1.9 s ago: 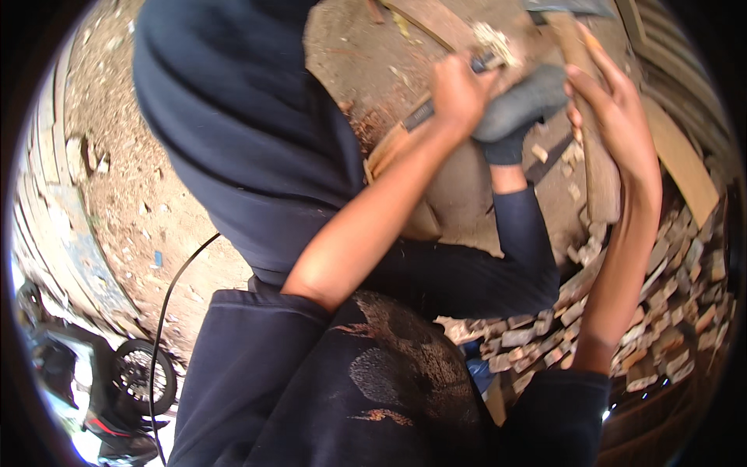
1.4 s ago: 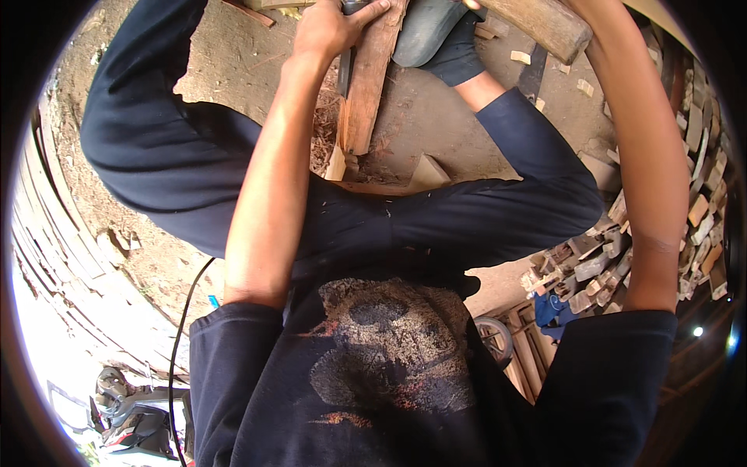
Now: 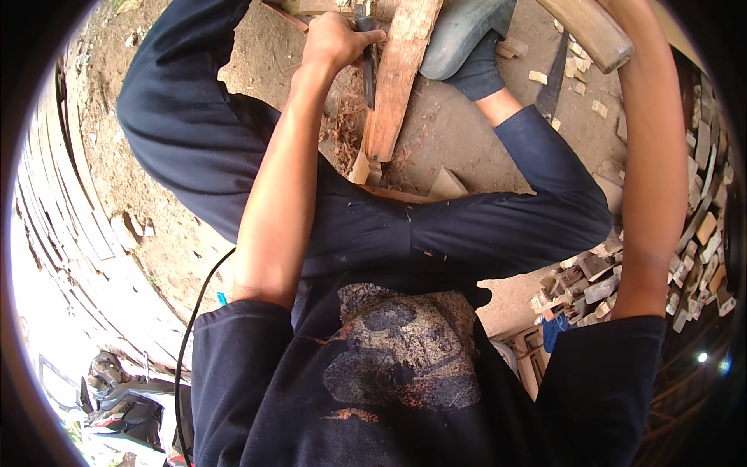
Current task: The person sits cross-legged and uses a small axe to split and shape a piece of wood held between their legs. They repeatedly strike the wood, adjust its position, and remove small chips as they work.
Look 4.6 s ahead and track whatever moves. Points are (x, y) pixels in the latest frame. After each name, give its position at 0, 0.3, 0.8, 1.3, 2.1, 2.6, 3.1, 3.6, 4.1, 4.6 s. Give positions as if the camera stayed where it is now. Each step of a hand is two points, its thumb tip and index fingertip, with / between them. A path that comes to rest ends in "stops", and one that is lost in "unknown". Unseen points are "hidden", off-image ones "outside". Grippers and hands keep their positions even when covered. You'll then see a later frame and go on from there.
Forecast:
small axe with wooden handle: (574, 14) (592, 5) (539, 9) outside (496, 21) (490, 30) (483, 161) (456, 160) (444, 158) (438, 154)
dark chisel with frayed handle end: (366, 44) (367, 42) (373, 44) (373, 49) (378, 52) (374, 86) (347, 54) (330, 77) (343, 62) outside
left hand: (384, 35)/(358, 48) (376, 30)/(360, 42) (388, 39)/(364, 45) (390, 42)/(362, 48) (391, 52)/(370, 59) (388, 74)/(362, 73) (367, 74)/(341, 70) (343, 110)/(331, 106) (380, 100)/(361, 80) outside
right hand: outside outside outside outside outside/(426, 5) outside (481, 164)/(481, 128) (451, 169)/(455, 132) (441, 167)/(442, 133) (434, 162)/(431, 130)

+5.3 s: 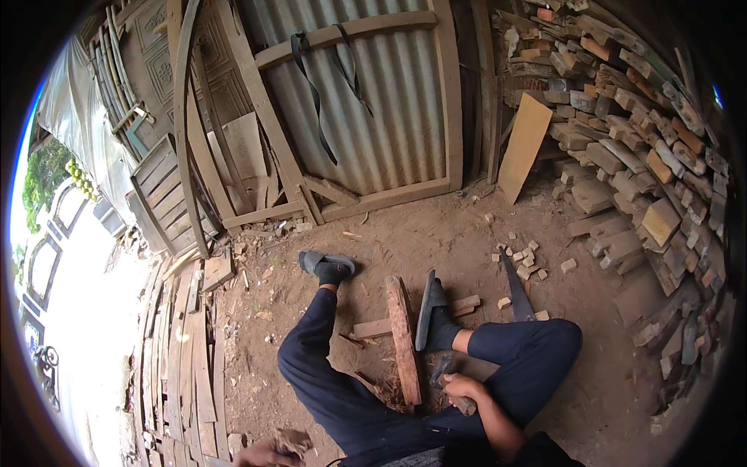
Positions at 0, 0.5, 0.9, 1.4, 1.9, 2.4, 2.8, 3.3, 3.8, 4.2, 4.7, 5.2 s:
small axe with wooden handle: (451, 384) (454, 389) (452, 389) (458, 392) (461, 392) (464, 390) (466, 392) (468, 391) (472, 379) (440, 285) (392, 273) (394, 269)
dark chisel with frayed handle end: (259, 455) outside outside outside (341, 340) (378, 347) (372, 351) (375, 331) (390, 322) (394, 321) stops
left hand: (299, 423)/(296, 427) (325, 428)/(322, 438) (334, 462)/outside outside (334, 323)/(342, 321) (380, 334)/(381, 338) (369, 336)/(369, 342) (369, 316)/(367, 316) (388, 309)/(388, 306) (395, 308)/(393, 312) (397, 310)/(393, 313) (402, 310)/(397, 310)
right hand: (447, 390)/(442, 378) (449, 393)/(445, 380) (449, 393)/(445, 378) (450, 394)/(451, 379) (450, 393)/(463, 380) (454, 392)/(456, 394) (452, 392)/(455, 393) (452, 390)/(455, 391) (459, 382)/(464, 383) (422, 293)/(438, 269) (381, 279)/(387, 277) (382, 275)/(391, 265)

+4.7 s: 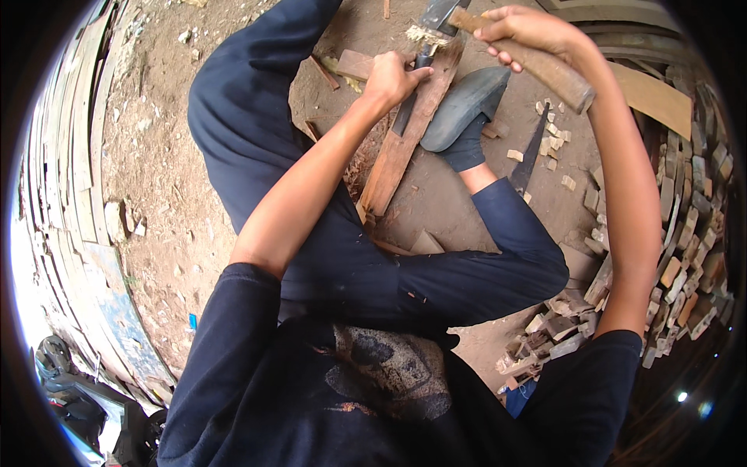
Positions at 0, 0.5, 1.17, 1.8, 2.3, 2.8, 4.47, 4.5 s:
small axe with wooden handle: (496, 40) (498, 36) (529, 24) (554, 32) (551, 30) (529, 35) (536, 42) (537, 41)
dark chisel with frayed handle end: (413, 82) (418, 83) (421, 84) (425, 84) (424, 85) (422, 88) (418, 97) (421, 98)
left hand: (432, 72)/(416, 69) (436, 77)/(422, 68) (435, 78)/(422, 70) (437, 80)/(424, 73) (439, 80)/(426, 73) (433, 81)/(421, 73) (435, 94)/(420, 90) (436, 95)/(420, 90)
right hand: (476, 32)/(477, 33) (484, 29)/(487, 21) (509, 11)/(504, 2) (526, 3)/outside (524, 1)/(507, 1) (511, 17)/(508, 6) (517, 29)/(510, 16) (519, 24)/(514, 10)

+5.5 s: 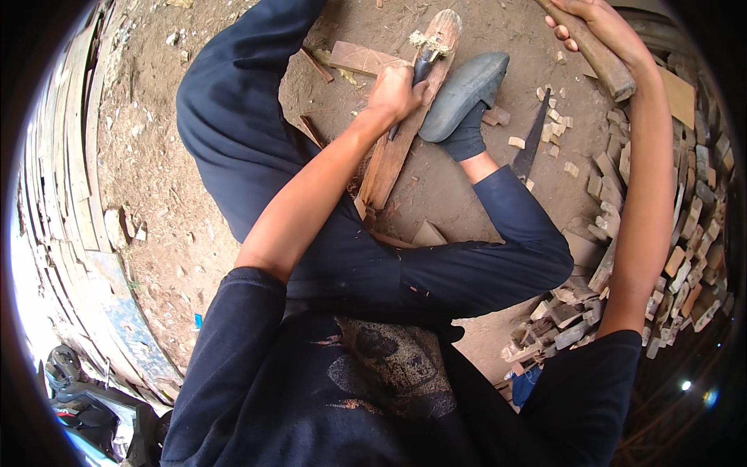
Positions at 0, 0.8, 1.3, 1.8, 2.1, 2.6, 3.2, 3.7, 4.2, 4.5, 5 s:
small axe with wooden handle: (574, 28) (495, 59) (505, 49) (536, 42) (502, 67) (481, 69) (558, 35) (518, 50) (479, 78) (534, 53) (436, 164)
dark chisel with frayed handle end: (412, 86) (407, 89) (407, 88) (407, 92) (406, 93) (404, 97) (405, 97) (395, 99) stops
left hand: (424, 85)/(406, 85) (423, 87)/(403, 81) (422, 86)/(404, 79) (425, 89)/(406, 81) (422, 91)/(405, 82) (418, 96)/(398, 91) (421, 98)/(402, 94) (409, 98)/(385, 90) (373, 109)/(361, 75) (387, 108)/(375, 79) (338, 54)/(341, 48)
right hand: outside (484, 54)/(473, 38) (488, 37)/(483, 21) (513, 11)/outside (499, 59)/(489, 44) (471, 67)/(465, 50) outside (505, 45)/(500, 23) (474, 83)/(467, 59) (528, 40)/(520, 21) (442, 172)/(422, 156)

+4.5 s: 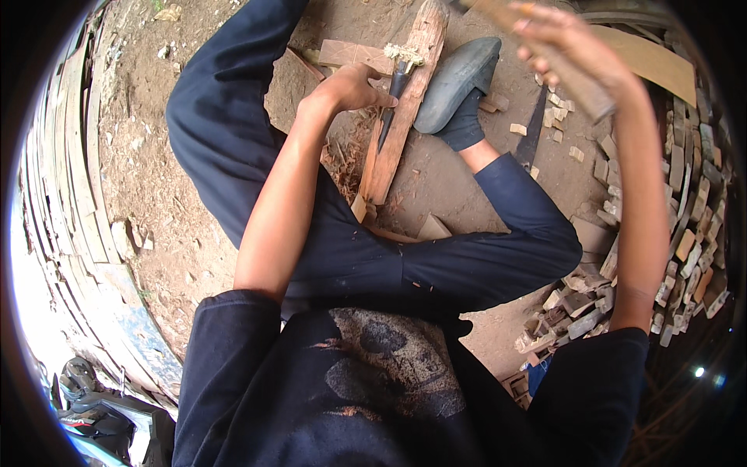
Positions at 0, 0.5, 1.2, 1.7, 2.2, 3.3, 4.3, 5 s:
small axe with wooden handle: (531, 37) (436, 158) (476, 229) (437, 202) (433, 199) (442, 201) stops
dark chisel with frayed handle end: (393, 96) (393, 96) (393, 96) (332, 188) (350, 183) (339, 114) (354, 94) (403, 134)
left hand: (386, 103)/(373, 74) (333, 51)/(336, 45) (331, 164)/(334, 148) (331, 178)/(316, 163) (338, 164)/(314, 157) (358, 105)/(338, 88) (389, 82)/(361, 55) (441, 129)/(419, 130)
right hand: (522, 24)/(514, 6) (442, 165)/(423, 149) (475, 251)/(477, 211) (436, 212)/(440, 185) (433, 206)/(435, 182) (436, 213)/(445, 186) (450, 219)/(449, 187) (449, 217)/(443, 186)

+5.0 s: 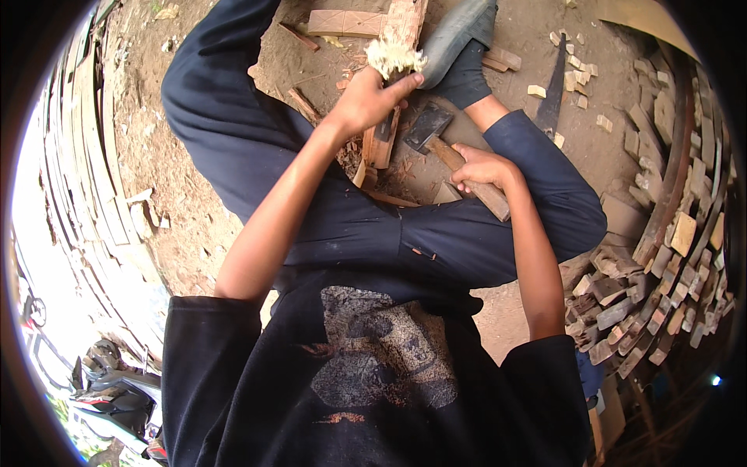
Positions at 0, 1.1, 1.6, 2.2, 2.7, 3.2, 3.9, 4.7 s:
small axe with wooden handle: (453, 160) (452, 163) (532, 81) (479, 83) (470, 83) (518, 82) (535, 142) (524, 98)
dark chisel with frayed handle end: (389, 89) (392, 96) (394, 97) (390, 102) (388, 105) (397, 103) (421, 114) (405, 105)
left hand: (426, 77)/(409, 84) (415, 90)/(392, 84) (414, 90)/(392, 80) (412, 93)/(391, 83) (411, 106)/(391, 102) (423, 103)/(400, 95) (443, 125)/(430, 106) (424, 103)/(402, 97)
right hand: (458, 180)/(453, 149) (426, 148)/(431, 154) (505, 30)/(499, 35) (442, 52)/(449, 57) (431, 72)/(442, 51) (491, 46)/(486, 50) (518, 124)/(520, 104) (491, 54)/(484, 42)

